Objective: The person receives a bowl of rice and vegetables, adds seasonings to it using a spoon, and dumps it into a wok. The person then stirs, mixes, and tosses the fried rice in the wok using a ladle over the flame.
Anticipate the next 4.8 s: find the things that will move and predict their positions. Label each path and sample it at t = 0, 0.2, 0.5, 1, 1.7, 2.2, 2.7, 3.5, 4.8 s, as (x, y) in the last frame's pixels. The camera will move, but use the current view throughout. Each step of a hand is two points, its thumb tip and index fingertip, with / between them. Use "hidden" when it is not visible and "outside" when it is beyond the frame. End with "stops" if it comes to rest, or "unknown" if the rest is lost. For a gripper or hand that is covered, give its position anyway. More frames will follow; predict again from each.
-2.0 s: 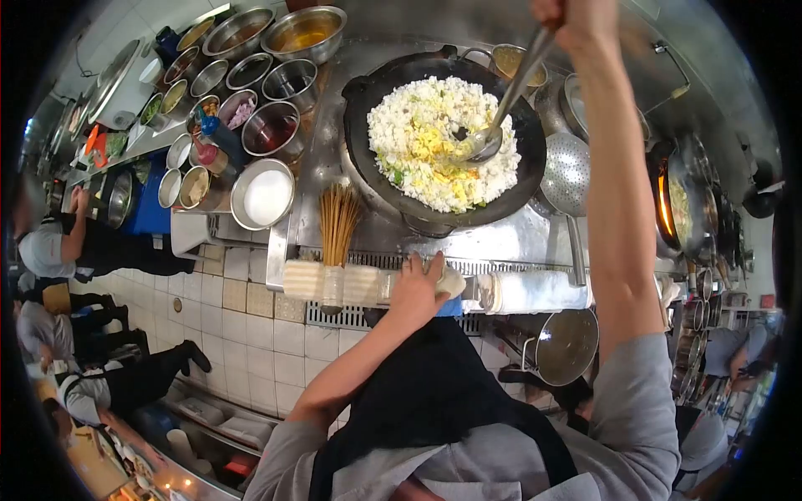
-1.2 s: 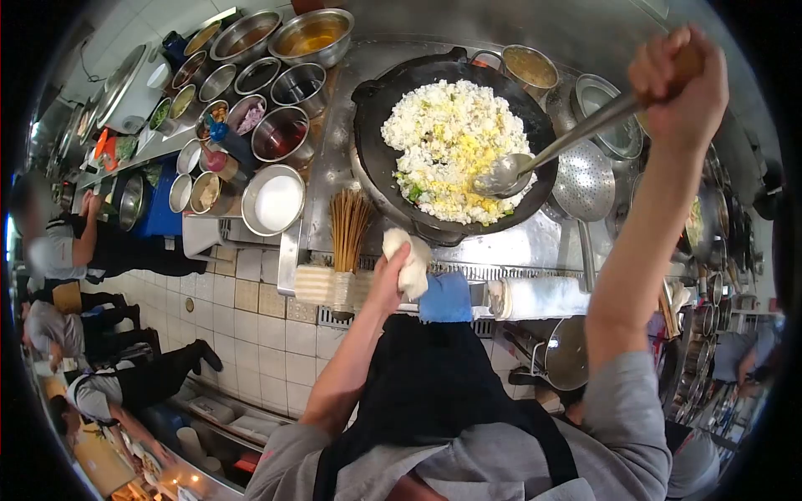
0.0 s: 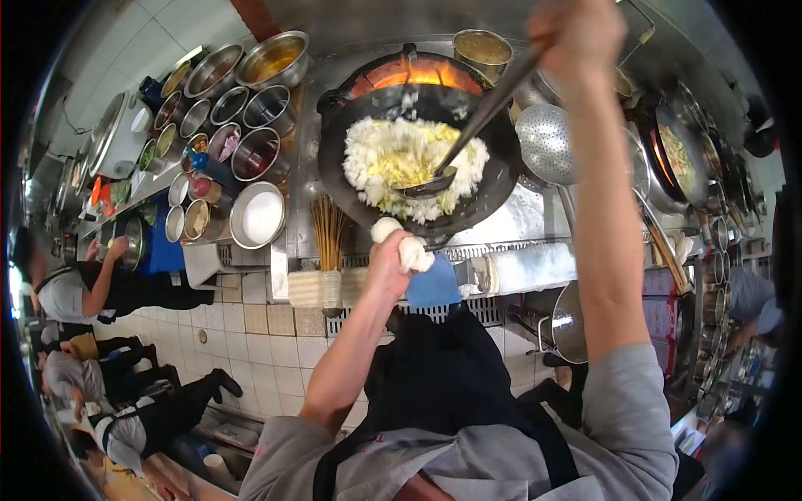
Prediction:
black wok: (419, 160) (418, 182) (422, 156) (420, 171) (416, 132) stops
long-handled metal ladle: (474, 128) (487, 95) (469, 108) (474, 81) (459, 98) (416, 103) (447, 115) (417, 127) (505, 136)
cream-colored cloth: (403, 245) (407, 307) (411, 270) (409, 299) (364, 272) (359, 280) (381, 298) (428, 284) (404, 244)
left hand: (404, 231)/(410, 232) (413, 301)/(412, 289) (413, 263)/(412, 259) (413, 287)/(409, 277) (368, 259)/(364, 253) (359, 269)/(356, 264) (390, 292)/(380, 282) (440, 282)/(422, 267) (384, 222)/(407, 227)
right hand: outside outside outside outside (553, 7)/(536, 43) (499, 29)/(482, 60) (534, 20)/(512, 54) (456, 15)/(443, 50) (630, 20)/(610, 57)

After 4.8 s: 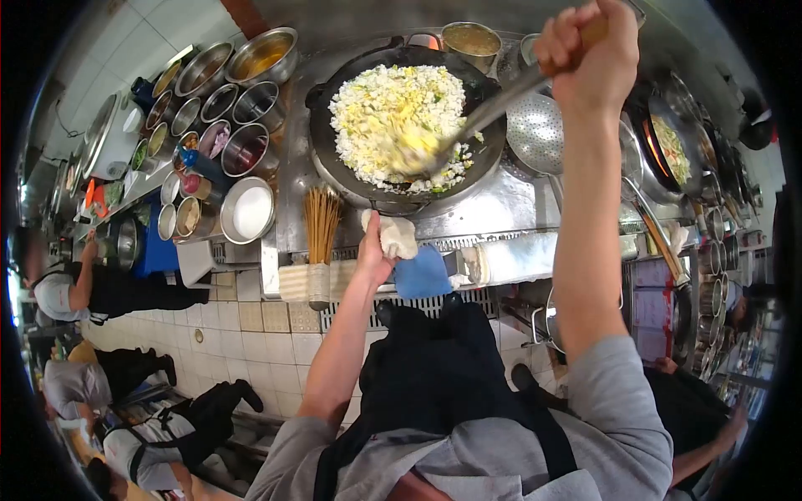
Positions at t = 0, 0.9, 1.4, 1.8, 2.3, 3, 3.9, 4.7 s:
black wok: (407, 124) (409, 159) (405, 175) (408, 174) (407, 166) (396, 122) stops
long-handled metal ladle: (482, 116) (459, 120) (482, 91) (479, 100) (453, 125) (390, 112) (394, 102) (377, 101)
cream-colored cloth: (392, 235) (397, 249) (394, 298) (394, 304) (394, 250) (378, 205) (349, 328) (338, 348)
left hand: (371, 213)/(395, 218) (396, 237)/(399, 234) (398, 288)/(398, 281) (401, 294)/(399, 284) (397, 235)/(402, 237) (383, 192)/(385, 194) (354, 320)/(350, 310) (344, 340)/(338, 333)
right hand: outside/(587, 33) (585, 32)/(577, 53) unknown

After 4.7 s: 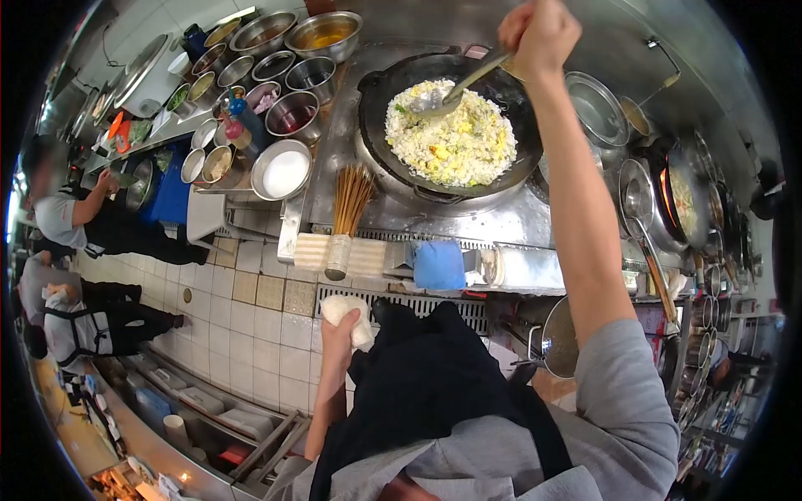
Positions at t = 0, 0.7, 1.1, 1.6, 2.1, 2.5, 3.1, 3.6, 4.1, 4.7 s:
black wok: (450, 125) (450, 125) (450, 125) (450, 125) (450, 125) (450, 125) (462, 123) (460, 158) (463, 147) (457, 165)
long-handled metal ladle: (464, 84) (462, 92) (466, 77) (484, 61) (528, 103) (517, 119) (519, 98) (554, 160) (550, 123) (559, 92)
cream-colored cloth: (348, 318) (354, 310) (355, 313) (355, 313) (363, 298) (390, 268) (421, 200) (427, 248) (434, 216) (419, 281)
left hand: (356, 311)/(351, 304) (363, 303)/(354, 292) (367, 309)/(355, 296) (368, 309)/(356, 297) (372, 293)/(365, 282) (397, 262)/(394, 250) (417, 175)/(428, 189) (430, 234)/(432, 232) (436, 203)/(436, 203) (428, 272)/(427, 261)
right hand: outside/(529, 20) outside/(495, 1) outside outside (596, 9)/(592, 32) (597, 32)/(590, 56) (607, 34)/(590, 52) (671, 81)/(665, 102) (639, 11)/(627, 40) (659, 2)/(649, 28)

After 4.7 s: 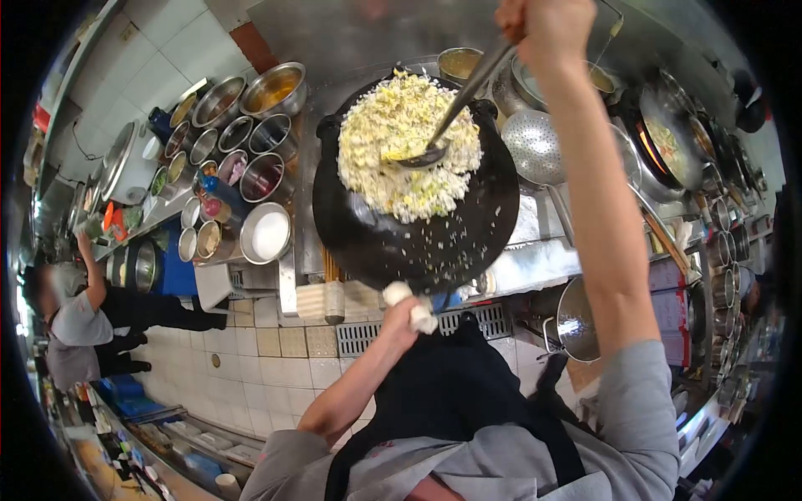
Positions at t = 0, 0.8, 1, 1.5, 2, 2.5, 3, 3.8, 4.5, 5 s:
black wok: (416, 190) (407, 145) stops
long-handled metal ladle: (460, 101) (412, 102) (431, 105) (419, 140) (428, 116) (419, 120) (438, 106) (428, 122) (406, 133) (418, 123)
cream-colored cloth: (411, 308) (388, 225) (375, 246) (370, 314) (375, 331) (384, 344) (374, 339) (359, 330) (375, 311) (378, 319)
left hand: (417, 298)/(415, 287) (391, 213)/(393, 215) (377, 232)/(380, 232) (373, 305)/(369, 298) (376, 324)/(371, 315) (386, 338)/(382, 329) unknown
right hand: outside outside/(474, 33) (480, 4)/(487, 35) (463, 70)/(471, 104) (457, 16)/(456, 35) (417, 30)/(425, 54) outside/(462, 2) outside/(442, 14) (430, 15)/(440, 41) (450, 4)/(453, 27)

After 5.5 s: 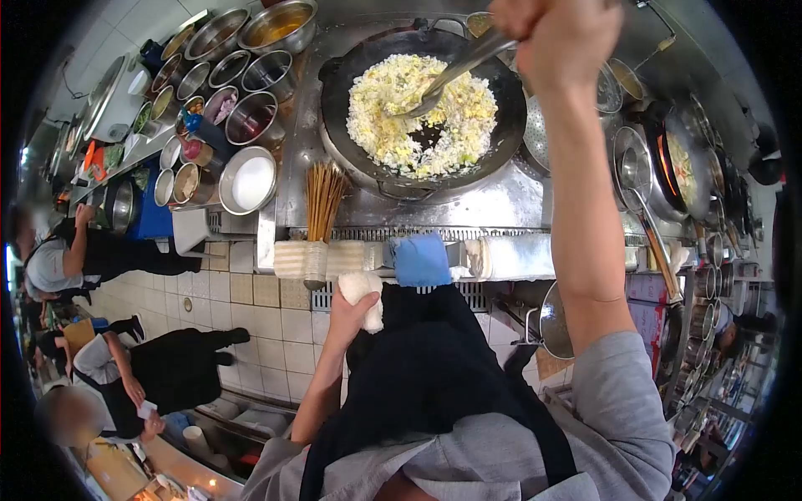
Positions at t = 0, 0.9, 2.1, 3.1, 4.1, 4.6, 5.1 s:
black wok: (422, 108) (422, 108) (422, 108) (418, 133) (420, 124) (420, 105) (419, 106)
long-handled metal ladle: (451, 73) (416, 62) (440, 62) (466, 77) (512, 166) (448, 199) (458, 151)
cream-colored cloth: (362, 297) (376, 294) (388, 220) (398, 242) (387, 222) (389, 191) (389, 189)
left hand: (376, 294)/(361, 277) (391, 294)/(376, 274) (382, 199)/(391, 202) (400, 237)/(400, 231) (389, 214)/(393, 213) (396, 180)/(396, 180) (394, 178)/(395, 179)
right hand: outside outside outside outside (661, 222)/(649, 222) (476, 305)/(488, 275) (471, 245)/(472, 227)

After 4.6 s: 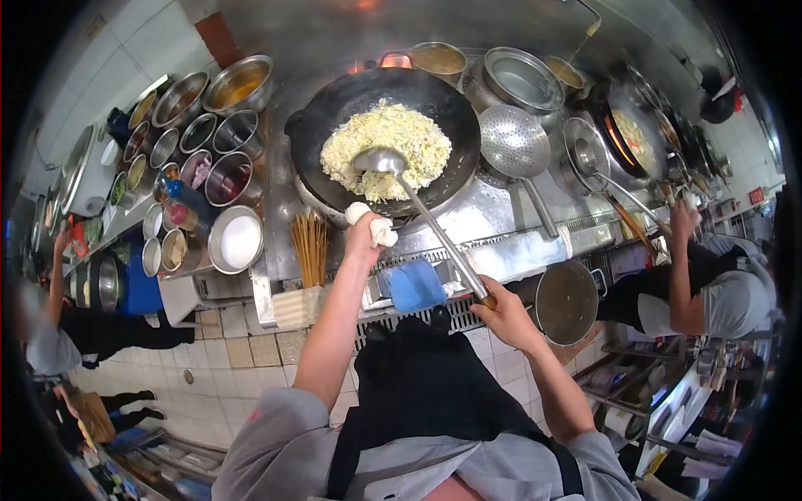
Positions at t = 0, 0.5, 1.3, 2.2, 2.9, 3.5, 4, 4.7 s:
black wok: (385, 143) (387, 147) (389, 151) (392, 150) (394, 149) (408, 177) (420, 198) (393, 148)
long-handled metal ladle: (430, 220) (431, 175) (415, 209) (413, 206) (443, 175) (475, 250) (495, 245) (480, 187)
cream-colored cloth: (373, 225) (372, 224) (373, 224) (372, 224) (372, 225) (396, 257) (393, 279) (368, 223)
left hand: (377, 215)/(377, 214) (375, 213)/(376, 214) (376, 213)/(377, 213) (375, 213)/(376, 215) (376, 214)/(377, 213) (391, 244)/(396, 240) (390, 263)/(392, 261) (370, 210)/(370, 210)
right hand: (477, 307)/(481, 279) (460, 254)/(456, 239) (453, 275)/(443, 271) (438, 269)/(432, 253) (466, 240)/(466, 219) (553, 315)/(540, 276) (582, 321)/(565, 280) (547, 299)/(537, 262)

